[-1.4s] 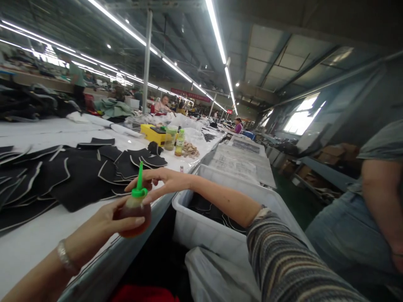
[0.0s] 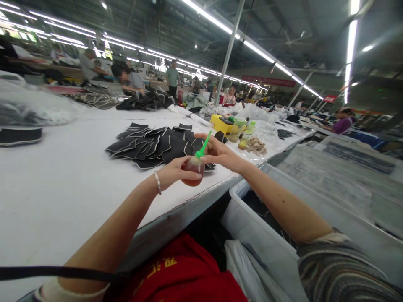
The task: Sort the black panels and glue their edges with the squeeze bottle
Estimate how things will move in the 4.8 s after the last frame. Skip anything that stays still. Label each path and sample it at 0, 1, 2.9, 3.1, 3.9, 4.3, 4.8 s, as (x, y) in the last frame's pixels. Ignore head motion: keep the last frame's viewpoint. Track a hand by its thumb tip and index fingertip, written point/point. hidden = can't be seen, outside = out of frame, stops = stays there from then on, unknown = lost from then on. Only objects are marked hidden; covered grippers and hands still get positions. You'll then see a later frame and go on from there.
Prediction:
squeeze bottle with green nozzle: (193, 170) (191, 178) (179, 171) (180, 172) (177, 174) stops
right hand: (199, 158)/(193, 146) (198, 162)/(190, 159) (181, 165)/(181, 159) (180, 168)/(184, 161) (176, 170)/(177, 165) (171, 172)/(175, 168) (173, 174)/(175, 171)

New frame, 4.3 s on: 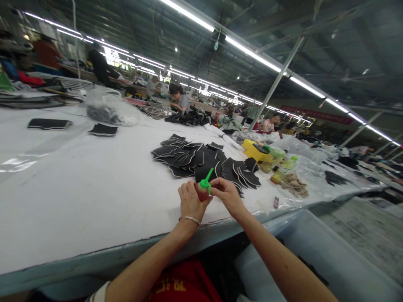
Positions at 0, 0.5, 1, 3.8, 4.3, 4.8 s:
squeeze bottle with green nozzle: (202, 190) (203, 192) (201, 193) (179, 197) stops

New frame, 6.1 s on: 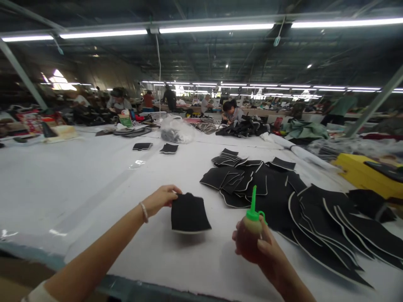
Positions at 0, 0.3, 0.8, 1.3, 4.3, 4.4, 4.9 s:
squeeze bottle with green nozzle: (250, 236) (250, 230) (255, 238) (257, 237) hidden (253, 223) (256, 224)
small stack of black panels: (190, 213) (189, 241) (187, 248) (191, 240) (183, 230) (184, 229) (181, 228)
left hand: (178, 197)/(182, 195) (170, 229)/(174, 224) (189, 217)/(186, 227) (196, 268)/(196, 240) (200, 251)/(198, 223) (199, 249)/(199, 224) (195, 240)/(196, 225)
right hand: (258, 240)/(248, 216) (257, 228)/(250, 214) (265, 234)/(253, 224) (267, 231)/(253, 226) unknown

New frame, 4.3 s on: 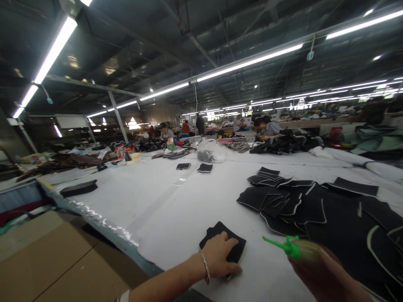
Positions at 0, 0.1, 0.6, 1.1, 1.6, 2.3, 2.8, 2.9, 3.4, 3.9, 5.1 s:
squeeze bottle with green nozzle: hidden (310, 259) (307, 258) (299, 254) (277, 240) (268, 232) (270, 236) (268, 240) (270, 237) (261, 256) (276, 251)
left hand: (242, 273)/(238, 242) (241, 270)/(239, 244) (236, 259)/(236, 245) (237, 258)/(235, 250) (232, 247)/(241, 240) (234, 250)/(241, 241) stops

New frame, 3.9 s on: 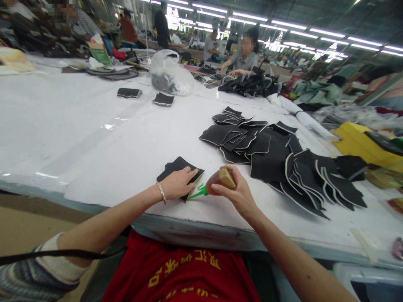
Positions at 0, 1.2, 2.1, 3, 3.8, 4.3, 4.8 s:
squeeze bottle with green nozzle: (220, 181) (232, 176) (222, 185) (231, 180) (251, 166) (253, 163) (255, 160)
small stack of black panels: (180, 176) (180, 176) (180, 177) (179, 175) (172, 146) (161, 99) (162, 98)
left hand: (195, 181)/(199, 170) (194, 180)/(199, 170) (193, 180)/(198, 170) (194, 180)/(199, 170) (164, 138)/(155, 140) (162, 90)/(162, 92) (174, 108)/(173, 110)
right hand: (216, 180)/(223, 167) (229, 172)/(233, 167) (218, 183)/(225, 171) (230, 175)/(232, 170) (257, 161)/(240, 158) unknown

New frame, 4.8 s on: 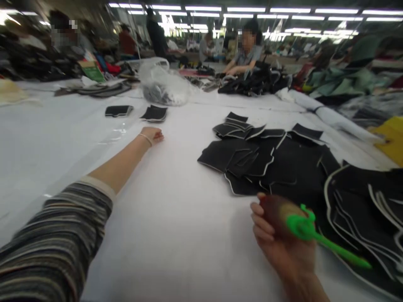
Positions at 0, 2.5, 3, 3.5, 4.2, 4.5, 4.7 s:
squeeze bottle with green nozzle: (282, 216) (135, 226) (133, 224) (135, 227) (165, 230) (177, 232) (185, 234)
crumpled black cloth: hidden outside outside outside (199, 278) outside outside
left hand: (166, 128)/(166, 130) (153, 233)/(140, 212) (146, 236)/(136, 213) (151, 236)/(141, 218) (182, 244)/(171, 220) (181, 233)/(179, 225) (191, 245)/(185, 227)
right hand: (305, 210)/(265, 200) (295, 286)/(278, 266) (180, 284)/(182, 277) (166, 244)/(168, 239) (216, 255)/(200, 245) (192, 299)/outside (215, 284)/(202, 287)

